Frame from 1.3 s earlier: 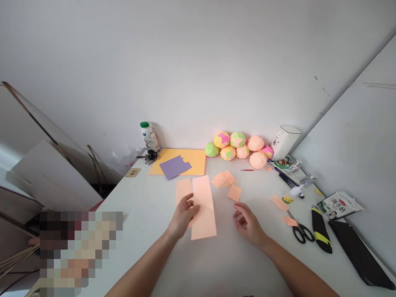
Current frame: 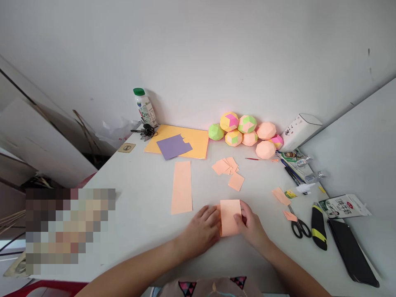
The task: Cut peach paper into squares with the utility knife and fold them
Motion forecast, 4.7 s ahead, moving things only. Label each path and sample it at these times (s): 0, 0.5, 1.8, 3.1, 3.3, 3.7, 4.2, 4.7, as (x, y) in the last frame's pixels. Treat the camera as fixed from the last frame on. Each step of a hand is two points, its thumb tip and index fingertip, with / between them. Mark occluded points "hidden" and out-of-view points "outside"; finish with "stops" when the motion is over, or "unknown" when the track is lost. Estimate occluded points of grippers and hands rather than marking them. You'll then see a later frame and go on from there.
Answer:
left hand: (219, 236)/(223, 222) (219, 236)/(222, 218) (215, 227)/(220, 221) stops
right hand: (237, 214)/(236, 203) (234, 214)/(231, 203) (232, 213)/(228, 207) stops

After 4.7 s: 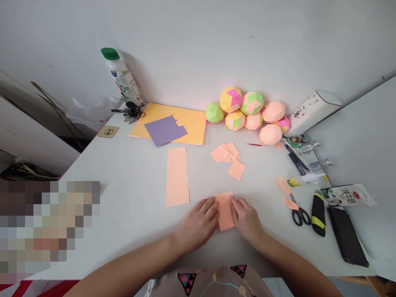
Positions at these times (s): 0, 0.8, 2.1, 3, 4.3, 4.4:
left hand: (214, 219)/(219, 212) (216, 214)/(218, 216) (228, 229)/(222, 212) stops
right hand: (233, 204)/(230, 197) (236, 204)/(230, 200) (229, 216)/(225, 199) (231, 225)/(230, 195) (247, 221)/(236, 193) (247, 219)/(237, 192)

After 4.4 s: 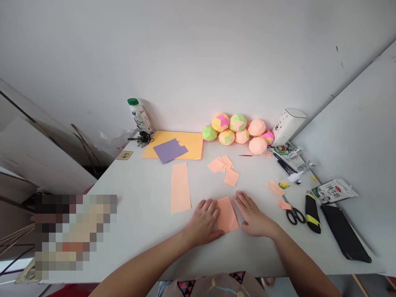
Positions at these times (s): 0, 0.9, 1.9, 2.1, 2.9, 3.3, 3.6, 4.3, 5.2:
left hand: (224, 233)/(219, 215) (218, 217)/(217, 218) (211, 215)/(223, 206) (211, 214)/(221, 208) (213, 214)/(220, 208) (212, 215)/(220, 210) (214, 215)/(217, 211) (215, 218)/(217, 211) (217, 220)/(217, 210)
right hand: (244, 222)/(233, 197) (232, 213)/(225, 209) (232, 210)/(227, 203) (235, 211)/(225, 206) (235, 217)/(222, 203) (231, 217)/(222, 216) (230, 221)/(225, 226) (230, 220)/(225, 225) (226, 218)/(227, 223)

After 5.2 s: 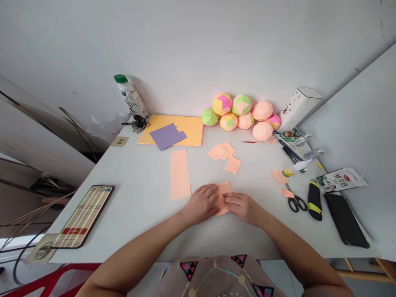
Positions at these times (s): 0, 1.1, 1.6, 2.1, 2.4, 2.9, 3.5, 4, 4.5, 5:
left hand: (218, 207)/(218, 198) (217, 221)/(220, 212) (220, 212)/(221, 213) (219, 204)/(217, 213) (218, 207)/(217, 211) (217, 209)/(219, 208) (217, 210)/(221, 203) (217, 210)/(220, 202) (216, 213)/(219, 205) (215, 213)/(219, 205)
right hand: (228, 206)/(228, 210) (231, 210)/(231, 214) (231, 208)/(233, 210) (232, 191)/(231, 195) (230, 190)/(226, 190) (229, 190)/(227, 193) (229, 191)/(225, 191) stops

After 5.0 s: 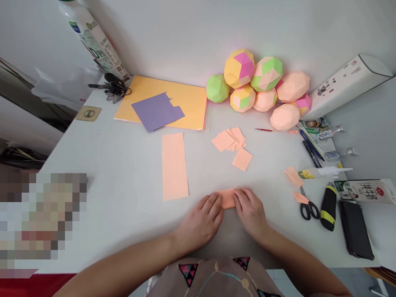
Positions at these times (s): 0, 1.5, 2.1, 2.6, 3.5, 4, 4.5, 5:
left hand: (218, 218)/(222, 207) (218, 217)/(224, 206) (217, 216)/(224, 206) (219, 217)/(224, 206) (218, 217)/(224, 206) (221, 233)/(223, 207) (222, 240)/(223, 207) (222, 212)/(223, 211)
right hand: (237, 194)/(232, 191) (239, 199)/(232, 198) (240, 199)/(233, 199) (240, 196)/(233, 193) (240, 196)/(232, 193) (236, 197)/(232, 195) (236, 202)/(234, 185) (233, 211)/(228, 210)

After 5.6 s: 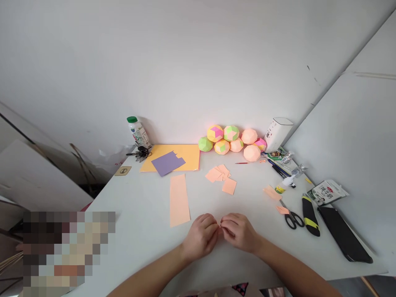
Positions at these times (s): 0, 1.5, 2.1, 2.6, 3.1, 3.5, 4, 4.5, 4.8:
peach paper strip: (220, 228) (225, 229) (221, 222) (234, 193) (231, 189) stops
peach paper strip: (179, 200) (179, 200) (179, 200) (178, 194) (214, 212) stops
left hand: (217, 227)/(219, 233) (214, 232)/(216, 229) (216, 228)/(216, 234) (195, 214)/(195, 202) (215, 228)/(219, 222) (218, 228)/(221, 227) (215, 233)/(219, 223) (218, 237)/(219, 220) (217, 239)/(221, 224)
right hand: (226, 226)/(223, 231) (231, 227)/(234, 236) (228, 225)/(222, 223) (237, 200)/(236, 198) (238, 205)/(237, 197) (232, 237)/(227, 230) (227, 231)/(219, 230) (222, 237)/(215, 233) (227, 225)/(219, 226)

